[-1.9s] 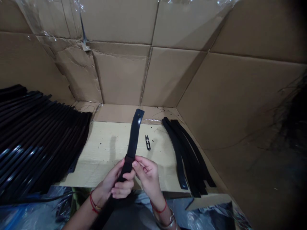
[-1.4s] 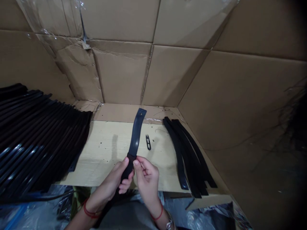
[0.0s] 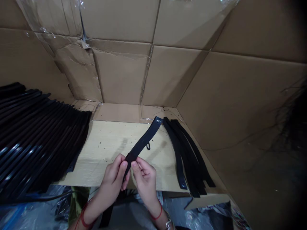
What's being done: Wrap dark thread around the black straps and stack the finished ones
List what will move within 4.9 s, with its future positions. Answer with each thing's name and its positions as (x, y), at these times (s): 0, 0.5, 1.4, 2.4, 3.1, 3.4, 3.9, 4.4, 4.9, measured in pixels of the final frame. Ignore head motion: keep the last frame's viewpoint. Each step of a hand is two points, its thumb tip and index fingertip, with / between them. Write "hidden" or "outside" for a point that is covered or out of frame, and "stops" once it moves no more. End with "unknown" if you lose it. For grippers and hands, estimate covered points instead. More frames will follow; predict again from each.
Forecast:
left hand: (128, 161)/(128, 171) (130, 158)/(135, 162) (129, 155)/(130, 169) (126, 158)/(127, 164) (130, 158)/(133, 161) (125, 157)/(127, 173) (128, 157)/(127, 175) (128, 157)/(132, 176) (135, 168)/(134, 159)
right hand: (132, 161)/(129, 168) (130, 158)/(127, 154) (132, 156)/(132, 165) (132, 158)/(127, 161) (130, 159)/(127, 156) (130, 159)/(128, 163) (135, 158)/(134, 167) (134, 161)/(128, 165) (134, 160)/(132, 159)

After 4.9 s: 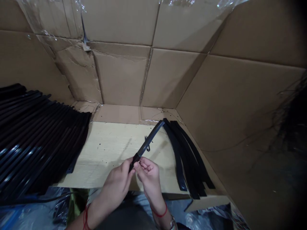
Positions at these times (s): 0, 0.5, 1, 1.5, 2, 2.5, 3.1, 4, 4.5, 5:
black strap: (134, 161) (132, 161) (134, 161) (131, 164) (130, 164) (132, 164) (132, 164) (110, 155) (124, 158) (128, 159)
left hand: (135, 169)/(134, 161) (132, 160)/(133, 165) (131, 158)/(134, 155) (131, 159)/(130, 173) (129, 159)/(129, 175) (131, 159)/(130, 180) (131, 160)/(133, 178) (111, 150)/(114, 164) (126, 157)/(125, 172) (127, 156)/(129, 170)
right hand: (133, 162)/(131, 160) (136, 161)/(130, 165) (139, 160)/(132, 164) (131, 163)/(127, 160) (130, 162)/(127, 167) (135, 162)/(135, 174) (132, 165)/(133, 173) unknown

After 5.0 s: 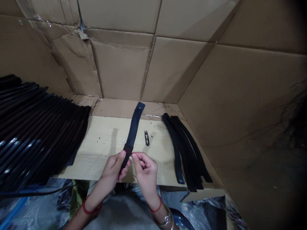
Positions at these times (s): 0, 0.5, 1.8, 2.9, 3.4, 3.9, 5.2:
left hand: (126, 150)/(128, 163) (129, 155)/(130, 158) (125, 150)/(128, 164) (125, 152)/(130, 168) (130, 154)/(130, 163) (128, 157)/(129, 168) (127, 156)/(128, 170)
right hand: (132, 152)/(129, 160) (130, 155)/(126, 156) (129, 153)/(128, 153) (134, 154)/(131, 160) (131, 155)/(130, 151) (132, 154)/(130, 154) (134, 154)/(132, 153)

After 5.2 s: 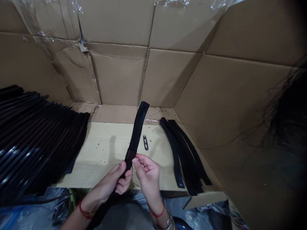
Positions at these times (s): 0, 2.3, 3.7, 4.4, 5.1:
black strap: (129, 160) (133, 161) (133, 162) (136, 161) (135, 164)
left hand: (126, 159)/(127, 175) (130, 160)/(131, 177) (131, 165)/(129, 175) (134, 162)/(131, 173) (130, 164)/(134, 174)
right hand: (133, 158)/(131, 157) (134, 157)/(133, 160) (138, 157)/(132, 154) (140, 158)/(134, 155) (139, 160)/(132, 155)

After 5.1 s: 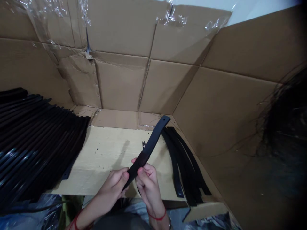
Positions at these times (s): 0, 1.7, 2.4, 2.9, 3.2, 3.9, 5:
black strap: (134, 170) (134, 164) (131, 170) (128, 168) (129, 170) (130, 163) (131, 165)
dark thread: (139, 190) (137, 184) (137, 192) (133, 191) (133, 193) hidden hidden
left hand: (130, 170)/(133, 181) (130, 167)/(128, 177) (129, 170)/(130, 179) (126, 167)/(128, 176) (125, 164)/(128, 174) (128, 170)/(129, 178) (124, 167)/(126, 179)
right hand: (139, 166)/(132, 161) (138, 162)/(133, 161) (128, 166)/(128, 170) (130, 163)/(129, 165) (130, 165)/(128, 167) (129, 165)/(126, 164) (128, 168)/(129, 176)

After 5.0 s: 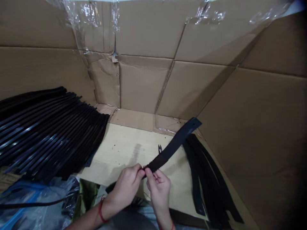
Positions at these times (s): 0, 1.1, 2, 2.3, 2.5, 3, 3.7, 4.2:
black strap: (149, 169) (151, 168) (149, 174) (148, 175) (150, 172) (154, 178) (146, 180) (140, 179)
left hand: (142, 170)/(142, 182) (146, 176)/(143, 184) (143, 172)/(143, 182) (143, 173)/(144, 190) (147, 178)/(143, 180) (147, 184)/(144, 200) (145, 171)/(141, 194) (135, 170)/(134, 197)
right hand: (147, 171)/(146, 180) (150, 173)/(145, 174) (144, 178)/(142, 180) (146, 176)/(142, 175) (150, 174)/(145, 173) (160, 167)/(160, 175) (145, 175)/(143, 178) (139, 179)/(138, 184)

